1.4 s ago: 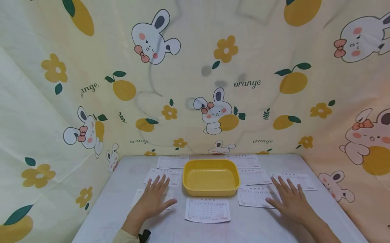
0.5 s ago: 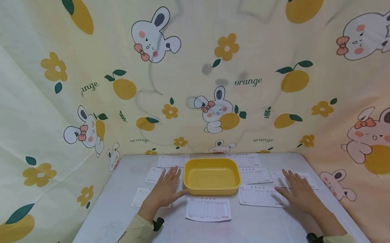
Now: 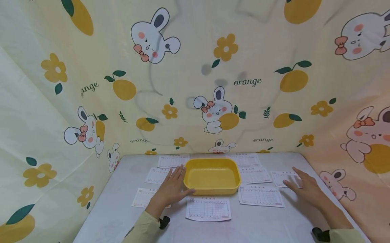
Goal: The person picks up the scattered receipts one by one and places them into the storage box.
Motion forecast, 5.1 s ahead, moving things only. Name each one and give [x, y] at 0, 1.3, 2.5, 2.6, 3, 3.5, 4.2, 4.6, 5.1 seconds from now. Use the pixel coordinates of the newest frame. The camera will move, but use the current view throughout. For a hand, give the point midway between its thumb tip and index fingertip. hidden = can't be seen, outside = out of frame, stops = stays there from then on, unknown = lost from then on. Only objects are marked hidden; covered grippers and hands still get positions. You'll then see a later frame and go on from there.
white paper receipt: [290, 179] [290, 179] [290, 179] [290, 179] [294, 179] [294, 179] [299, 172] [294, 166] [280, 163]
left hand: [193, 178] [201, 174] [201, 173] unknown
right hand: [292, 174] [309, 176] [311, 185] [311, 184] [312, 183] [318, 182] [323, 180] [318, 175] [304, 170]

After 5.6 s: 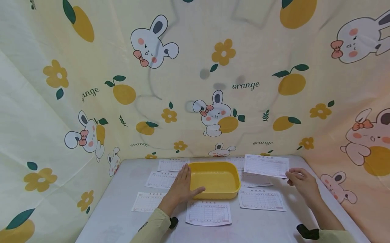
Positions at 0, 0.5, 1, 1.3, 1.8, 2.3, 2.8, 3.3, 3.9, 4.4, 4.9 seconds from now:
white paper receipt: [266, 166] [255, 166] [245, 167] [239, 168] [231, 170] [224, 172] [221, 174] [219, 176] [219, 177] [212, 183] [212, 183]
right hand: [291, 172] [278, 171] [268, 171] [262, 171] [253, 172] [246, 173] [241, 174] [238, 175] [238, 176] [240, 175] [249, 171]

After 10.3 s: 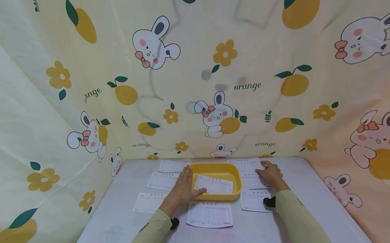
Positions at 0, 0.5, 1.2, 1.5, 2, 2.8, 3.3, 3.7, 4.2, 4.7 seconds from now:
white paper receipt: [245, 165] [245, 165] [244, 165] [244, 166] [248, 164] [250, 159] [246, 158] [240, 160] [233, 164] [226, 171]
right hand: [263, 167] [263, 168] [264, 169] [265, 167] [269, 165] [272, 159] [269, 160] [264, 163] [256, 166] [247, 170]

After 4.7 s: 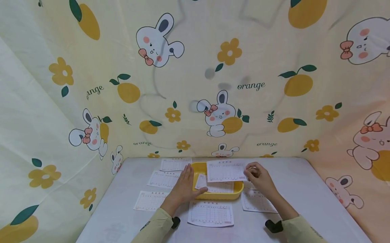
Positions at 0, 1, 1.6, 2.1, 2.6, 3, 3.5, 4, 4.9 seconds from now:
white paper receipt: [227, 171] [218, 176] [218, 177] [216, 180] [213, 183] stops
right hand: [248, 170] [238, 174] [237, 175] [238, 174] [245, 172] [255, 173] [266, 175] [275, 178] [274, 184]

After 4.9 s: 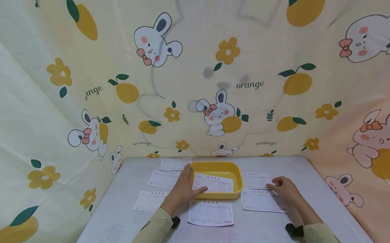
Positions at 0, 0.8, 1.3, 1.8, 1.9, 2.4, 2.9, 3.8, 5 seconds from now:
white paper receipt: [258, 181] [258, 181] [258, 181] [262, 182] [262, 182] [260, 182] [259, 182] [257, 181] [258, 170]
right hand: [274, 183] [273, 186] [273, 186] [273, 185] [273, 185] [273, 183] [273, 184] [275, 180] [282, 172]

